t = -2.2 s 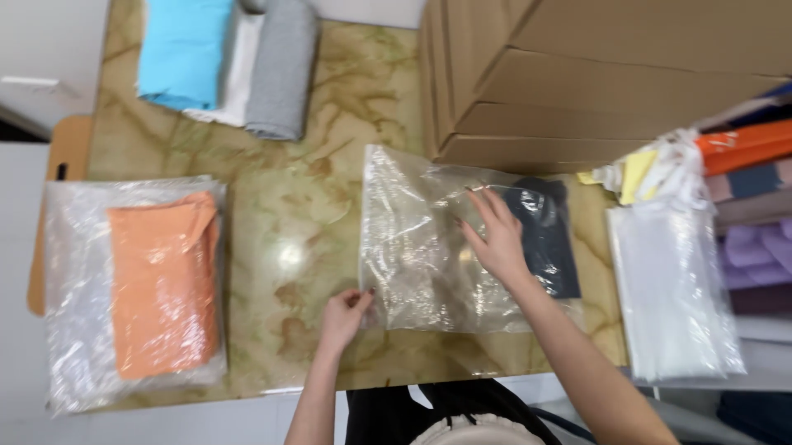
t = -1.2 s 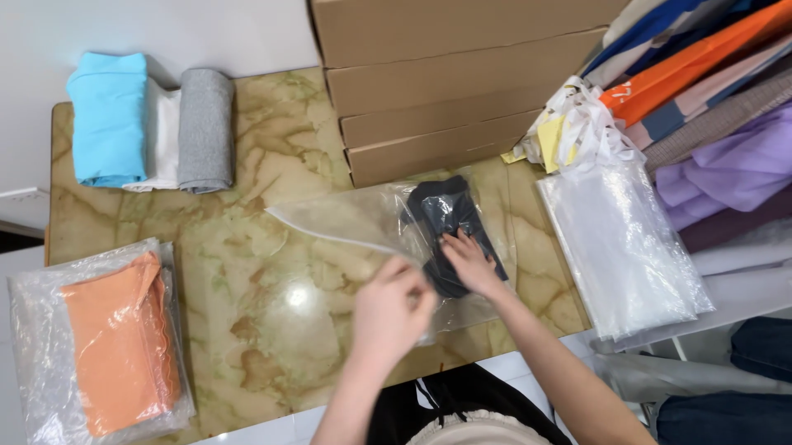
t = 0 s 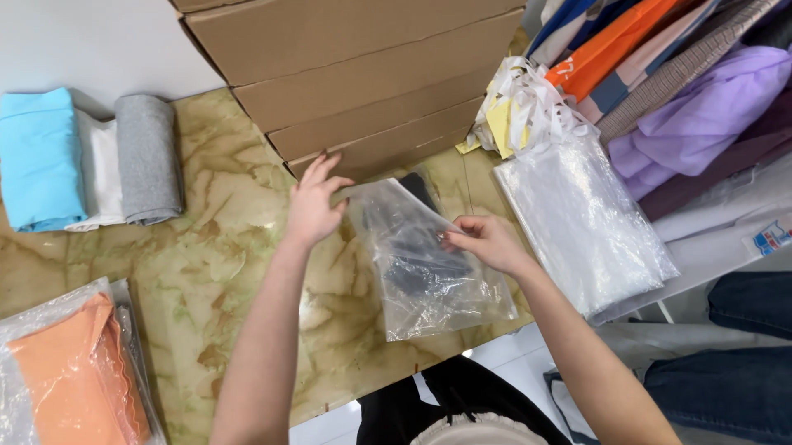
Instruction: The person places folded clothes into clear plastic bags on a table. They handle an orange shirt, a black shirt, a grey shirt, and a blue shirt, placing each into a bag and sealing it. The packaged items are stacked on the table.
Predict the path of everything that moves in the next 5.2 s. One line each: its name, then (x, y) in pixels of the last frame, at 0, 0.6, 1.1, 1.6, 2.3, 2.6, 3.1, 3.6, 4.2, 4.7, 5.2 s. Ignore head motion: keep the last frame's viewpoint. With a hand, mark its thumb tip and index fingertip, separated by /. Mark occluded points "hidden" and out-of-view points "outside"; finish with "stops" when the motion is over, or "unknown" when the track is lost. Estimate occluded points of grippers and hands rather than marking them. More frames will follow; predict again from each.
clear plastic zip bag: (427, 262) (404, 258) (401, 264) (402, 258) (405, 282) (402, 281) (405, 280) (399, 280) (400, 282) (403, 288) (350, 319)
folded black shirt: (421, 240) (406, 246) (388, 277) (396, 277) (393, 281) (393, 278) (394, 277) (390, 273) (393, 279) (396, 284) (346, 345)
left hand: (344, 203)/(350, 188) (321, 240)/(323, 236) (329, 322)/(329, 321) (324, 303)/(327, 303) (326, 317)/(298, 303) (383, 273)/(367, 243) (381, 277)/(369, 246) (380, 283)/(367, 251) (377, 310)/(363, 268) (340, 351)/(344, 322) (249, 355)/(259, 345)
right hand: (446, 237)/(444, 240) (472, 302)/(473, 299) (472, 227)/(504, 196) (492, 295)/(489, 295) (500, 307)/(518, 286) (413, 270)/(426, 233) (406, 275)/(419, 239) (402, 277)/(414, 242) (429, 296)/(428, 258) (488, 334)/(468, 309) (426, 243)/(422, 237)

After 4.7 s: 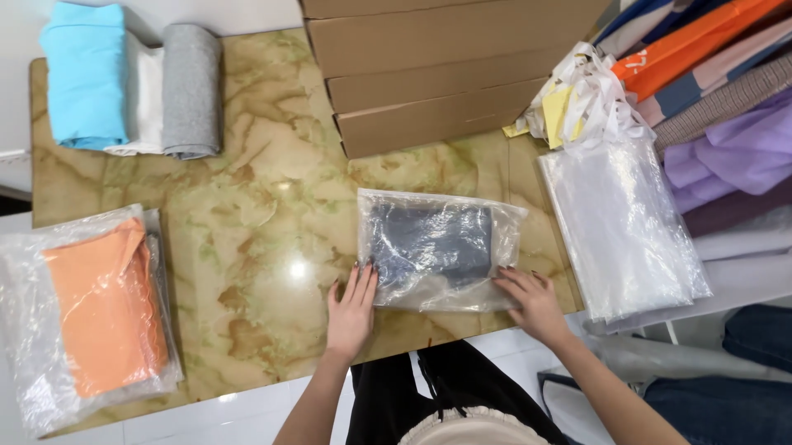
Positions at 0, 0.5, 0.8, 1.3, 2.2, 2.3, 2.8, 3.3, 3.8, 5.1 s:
clear plastic zip bag: (436, 251) (403, 258) (355, 276) (355, 271) (80, 322) (76, 324) (64, 321) stops
folded black shirt: (429, 246) (390, 286) (353, 296) (355, 291) (70, 343) (64, 347) (67, 321) stops
clear plastic zip bag: (622, 232) (622, 232) (622, 232) (622, 232) (622, 232) (622, 232) (622, 232) (622, 232) (622, 232) (577, 239)
left hand: (367, 301)/(375, 273) (290, 283)/(300, 276) (260, 309)/(259, 309) (275, 332)/(280, 333) (51, 417)/(58, 426) (37, 428)/outside (107, 331)/(43, 336) (432, 272)/(417, 248) (481, 272)/(463, 241) (509, 278)/(506, 281)
right hand: (511, 310)/(496, 283) (476, 204)/(472, 198) (380, 220)/(384, 196) (406, 231)/(407, 228) (21, 314)/outside (19, 308)/outside (147, 239)/(129, 206) (536, 264)/(550, 244) (586, 267)/(593, 254) (598, 269)/(611, 271)

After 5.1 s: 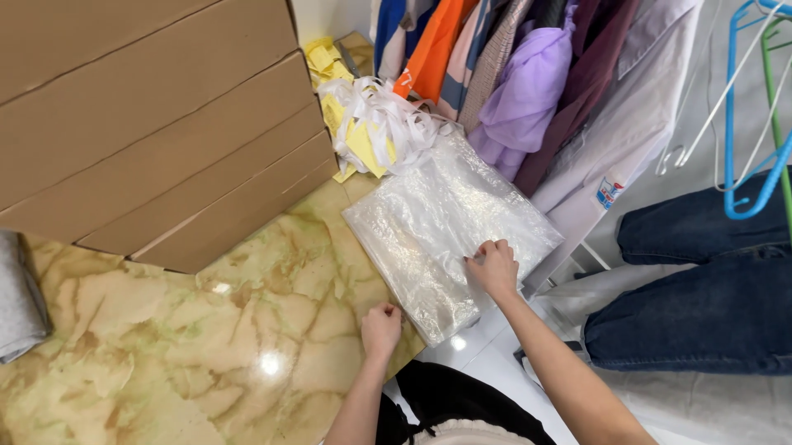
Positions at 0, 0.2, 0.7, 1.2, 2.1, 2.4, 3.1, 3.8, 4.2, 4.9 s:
clear plastic zip bag: (443, 241) (441, 239) (410, 257) (334, 324) (299, 307) stops
folded grey shirt: (17, 297) (17, 297) (17, 297) (17, 297) (17, 297) outside (57, 320) (148, 402) (158, 443) outside
left hand: (395, 309)/(397, 312) (385, 303)/(381, 308) (348, 285)/(351, 284) (247, 362)/(253, 368) (61, 402)/(59, 409) (37, 340)/outside (48, 375)/(21, 367) (131, 414)/(84, 436) outside outside
right hand: (467, 261)/(480, 257) (458, 261)/(463, 262) (341, 350)/(344, 338) (371, 307)/(371, 278) (186, 377)/(185, 331) (183, 375)/(181, 332) (172, 375)/(168, 331) (169, 376)/(175, 332) (173, 377)/(175, 333) (187, 407)/(196, 401)

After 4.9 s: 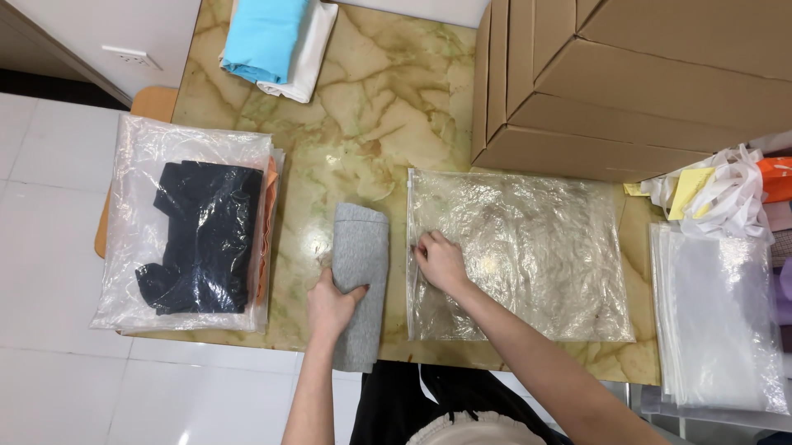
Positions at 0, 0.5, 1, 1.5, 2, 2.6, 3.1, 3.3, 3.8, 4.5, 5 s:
clear plastic zip bag: (517, 257) (525, 259) (530, 264) (532, 269) (541, 265) (535, 270) (529, 271) stops
folded grey shirt: (359, 286) (377, 303) (389, 318) (403, 322) (377, 322) (368, 316) (414, 311) (423, 309) (387, 296) (407, 307) (409, 300)
left hand: (365, 288)/(340, 279) (386, 309)/(370, 285) (390, 332)/(390, 303) (402, 341)/(410, 307) (382, 329)/(375, 305) (375, 323)/(366, 287) (418, 317)/(409, 278) (424, 316)/(418, 279) (380, 299)/(370, 268) (403, 304)/(398, 276) (415, 307)/(409, 279)
right hand: (414, 252)/(422, 253) (431, 255)/(438, 257) (446, 258)/(453, 262) (448, 267)/(454, 269) (454, 270)/(461, 275) (450, 276)/(447, 278) (446, 279)/(441, 275) (444, 278)/(439, 274) (449, 271)/(444, 274) (449, 268)/(441, 266) (459, 273)/(458, 274)

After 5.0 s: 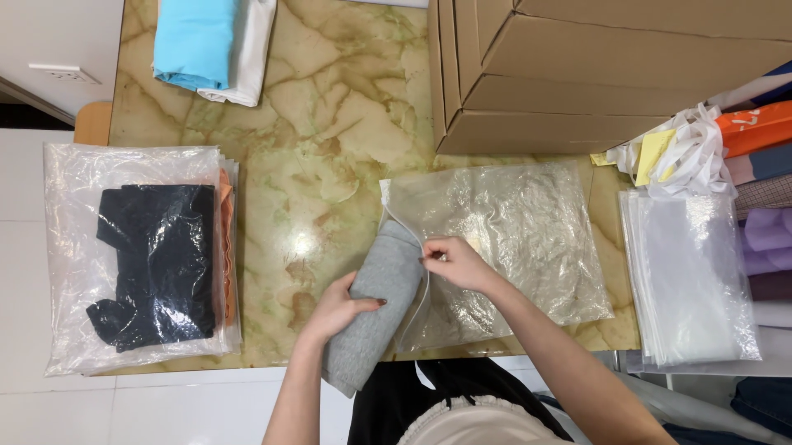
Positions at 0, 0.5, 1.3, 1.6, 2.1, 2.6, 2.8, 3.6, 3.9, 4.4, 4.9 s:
clear plastic zip bag: (497, 258) (488, 255) (499, 251) (500, 249) (507, 233) (517, 213) (533, 196) (516, 220) (507, 222) (500, 224) (500, 224)
folded grey shirt: (375, 305) (423, 261) (473, 250) (481, 250) (528, 226) (541, 222) (569, 224) (575, 223) stops
left hand: (385, 310)/(378, 280) (419, 255)/(418, 244) (467, 273)/(444, 264) (471, 272)/(451, 271) (535, 259)/(525, 264) (537, 231)/(517, 226) (569, 227)/(548, 224) (389, 205)/(394, 210) (398, 170)/(379, 175) (396, 163)/(394, 166) (403, 166)/(401, 168)
right hand: (429, 267)/(429, 269) (409, 277)/(413, 279) (415, 308)/(436, 312) (427, 312)/(438, 320) (437, 289)/(443, 297) (453, 267)/(460, 275) (460, 251)/(477, 256) (436, 259)/(439, 267) (427, 219)/(424, 222) (401, 154)/(402, 141) (403, 144)/(400, 143)

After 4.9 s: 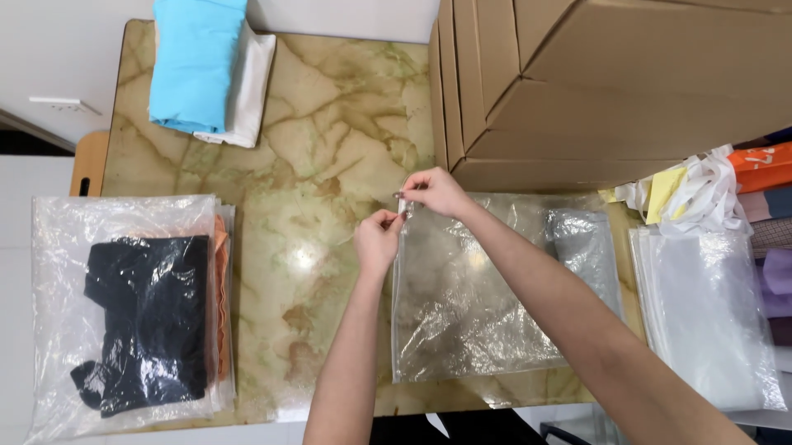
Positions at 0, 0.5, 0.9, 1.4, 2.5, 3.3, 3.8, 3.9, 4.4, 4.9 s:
clear plastic zip bag: (507, 287) (509, 289) (505, 290) (516, 299) (599, 287) (627, 296) (529, 292) (500, 284) (447, 269) (451, 274)
folded grey shirt: (584, 266) (584, 266) (584, 266) (584, 266) (584, 266) (590, 281) (502, 287) (470, 281) (431, 265) (431, 268)
left hand: (403, 217)/(402, 218) (400, 340)/(402, 340) (400, 372)/(399, 382) (417, 383)/(415, 394) (577, 296)/(566, 293) (555, 208)/(544, 212) (423, 292)/(421, 302) (391, 307)/(390, 315) (372, 341)/(364, 342) (372, 338)/(368, 344)
right hand: (403, 195)/(401, 194) (407, 191)/(407, 189) (398, 184)/(405, 191) (414, 219)/(424, 203) (672, 296)/(668, 299) (645, 366)/(605, 366) (566, 323)/(561, 320) (539, 301)/(540, 295) (541, 291)/(538, 285) (538, 296)/(535, 296)

